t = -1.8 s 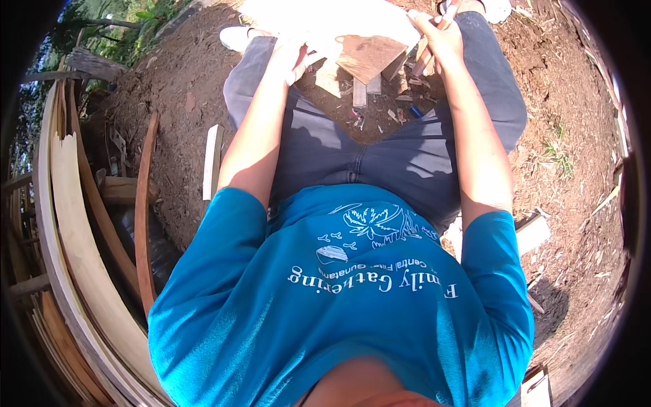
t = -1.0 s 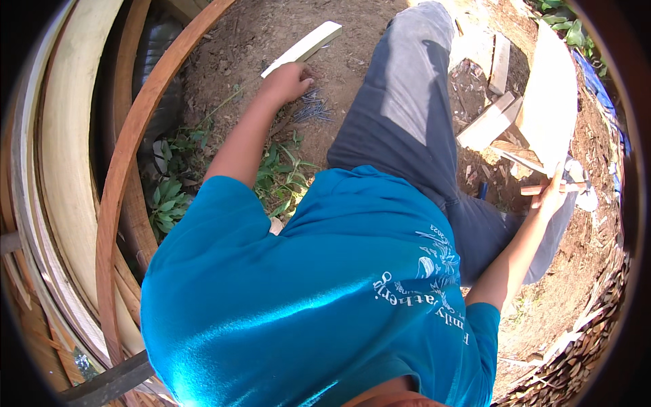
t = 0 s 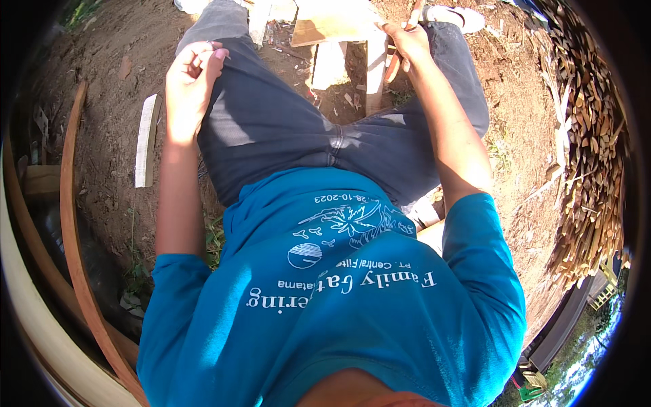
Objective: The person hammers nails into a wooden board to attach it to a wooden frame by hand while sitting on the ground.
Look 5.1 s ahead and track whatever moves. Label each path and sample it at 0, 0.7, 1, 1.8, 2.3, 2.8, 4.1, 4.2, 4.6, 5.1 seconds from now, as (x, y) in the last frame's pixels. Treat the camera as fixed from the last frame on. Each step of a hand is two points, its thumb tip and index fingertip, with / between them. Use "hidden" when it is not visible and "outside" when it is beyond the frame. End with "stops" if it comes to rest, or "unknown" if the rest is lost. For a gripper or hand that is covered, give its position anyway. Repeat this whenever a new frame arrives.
wooden-handled hammer: (407, 37) (382, 67) (381, 65) (439, 89) (454, 94) (447, 75) (468, 73) (431, 45) (463, 55) (424, 41)
wooden board with frame legs: (338, 22) (352, 53) (355, 47) (358, 45) (357, 45) (359, 45) (357, 48) (356, 45) (351, 44) (357, 47)
left hand: (220, 52)/(220, 48) (342, 25)/(339, 26) (349, 28)/(343, 31) (353, 29)/(352, 29) (344, 26)/(341, 27) (364, 27)/(365, 26) (367, 31)/(370, 28) (365, 32)/(367, 29) stops
right hand: (384, 24)/(387, 32) (361, 36)/(354, 42) (367, 38)/(363, 47) (429, 52)/(422, 60) (443, 67)/(435, 59) (442, 68)/(437, 57) (453, 29)/(449, 9) (436, 48)/(427, 37) (445, 31)/(441, 17) (431, 47)/(425, 35)

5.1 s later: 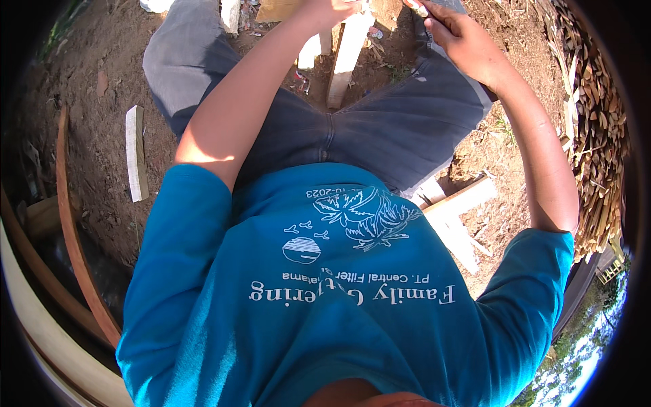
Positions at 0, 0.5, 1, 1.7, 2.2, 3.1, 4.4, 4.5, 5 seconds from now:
wooden-handled hammer: (421, 12) (490, 47) outside (471, 9) (479, 19) outside (486, 27) (500, 38) (415, 6)
wooden board with frame legs: (344, 20) (343, 20) (332, 11) (341, 13) (331, 9) stops
left hand: (348, 1)/outside (347, 1)/outside (347, 3)/outside outside (306, 3)/(289, 4) (297, 3)/(293, 2) (298, 6)/(301, 1) (299, 4)/outside outside
right hand: (430, 19)/(422, 5) outside outside outside outside outside outside outside (440, 8)/(432, 0)

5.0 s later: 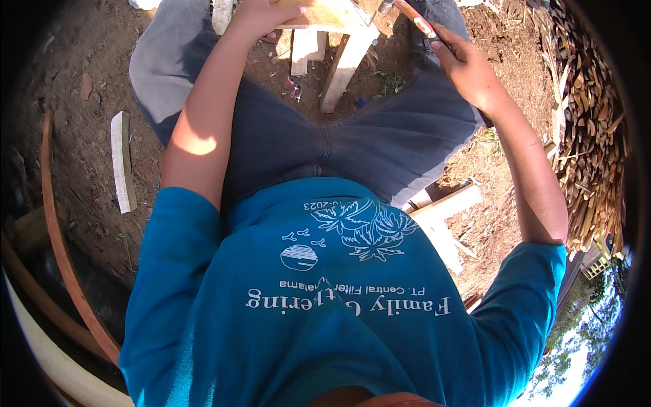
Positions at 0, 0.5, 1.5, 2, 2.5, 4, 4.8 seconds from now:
wooden-handled hammer: (421, 24) (477, 21) (422, 16) (442, 21) (490, 28) (469, 25) (437, 33)
left hand: (299, 3)/(300, 3) (300, 8)/outside outside (282, 3)/(284, 2) (278, 3)/(283, 3) (272, 4)/(281, 0) (282, 3)/(286, 3)
right hand: (447, 30)/(439, 19) (464, 23)/(458, 12) (466, 16)/(458, 1) (442, 33)/(438, 14) (472, 11)/(467, 9) (472, 20)/(465, 3) (436, 45)/(433, 24)

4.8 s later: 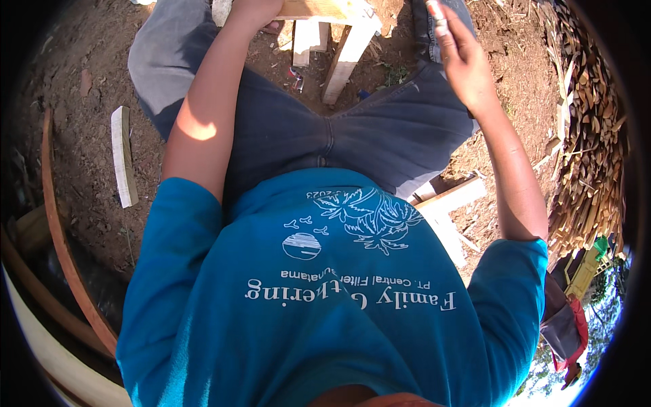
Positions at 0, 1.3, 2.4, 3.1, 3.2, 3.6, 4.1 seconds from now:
wooden-handled hammer: (439, 20) (417, 22) (468, 18) (497, 43) (415, 23) (406, 33) (436, 25)
right hand: (439, 33)/(435, 12) (430, 36)/(429, 19) (456, 13)/outside outside (438, 27)/(435, 6) (440, 28)/(433, 5) (440, 39)/(435, 20)

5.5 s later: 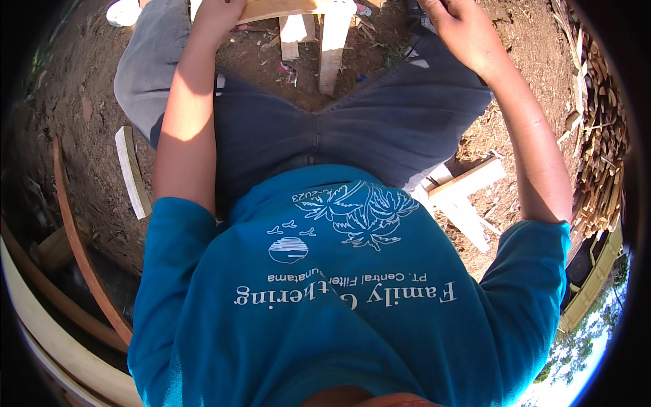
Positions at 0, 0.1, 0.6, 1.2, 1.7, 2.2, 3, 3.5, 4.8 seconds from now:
wooden-handled hammer: (425, 6) (407, 13) (451, 28) (515, 97) (492, 195) (470, 198) (435, 186) (521, 146) (431, 26)
wooden board with frame legs: (290, 8) (299, 7) (286, 3) (286, 3) outside outside outside outside outside
left hand: outside outside (143, 4)/outside (203, 62)/(184, 34) outside outside (276, 5)/outside (268, 20)/outside outside
right hand: (421, 1)/outside outside (446, 17)/(425, 5) (526, 74)/(517, 83) (493, 184)/(486, 183) (476, 189)/(473, 191) (430, 178)/(427, 178) (533, 127)/(521, 114) outside

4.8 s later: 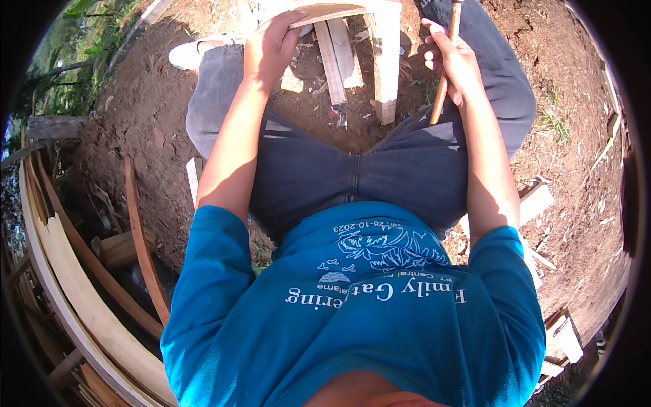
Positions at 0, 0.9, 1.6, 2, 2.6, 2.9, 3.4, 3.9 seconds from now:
wooden-handled hammer: (449, 56) (398, 51) (419, 33) (414, 10) (419, 29) (423, 33) (402, 39) (404, 37)
wooden board with frame legs: (331, 12) (321, 37) (335, 30) (323, 37) stops
metal nail: hidden hidden hidden hidden (239, 213) (210, 189) (286, 54) (294, 57)
left hand: (300, 26)/(304, 11) (301, 65)/(284, 44) (228, 120)/(224, 116) (238, 225)/(234, 219) (243, 218)/(240, 215) (210, 191)/(210, 189) (276, 57)/(280, 51) (282, 63)/(287, 56)
right hand: (432, 29)/(423, 28) (371, 36)/(377, 50) (394, 31)/(398, 30) (384, 2)/outside (392, 17)/(390, 16) (401, 21)/(399, 19) (383, 33)/(380, 35) (387, 27)/(380, 27)

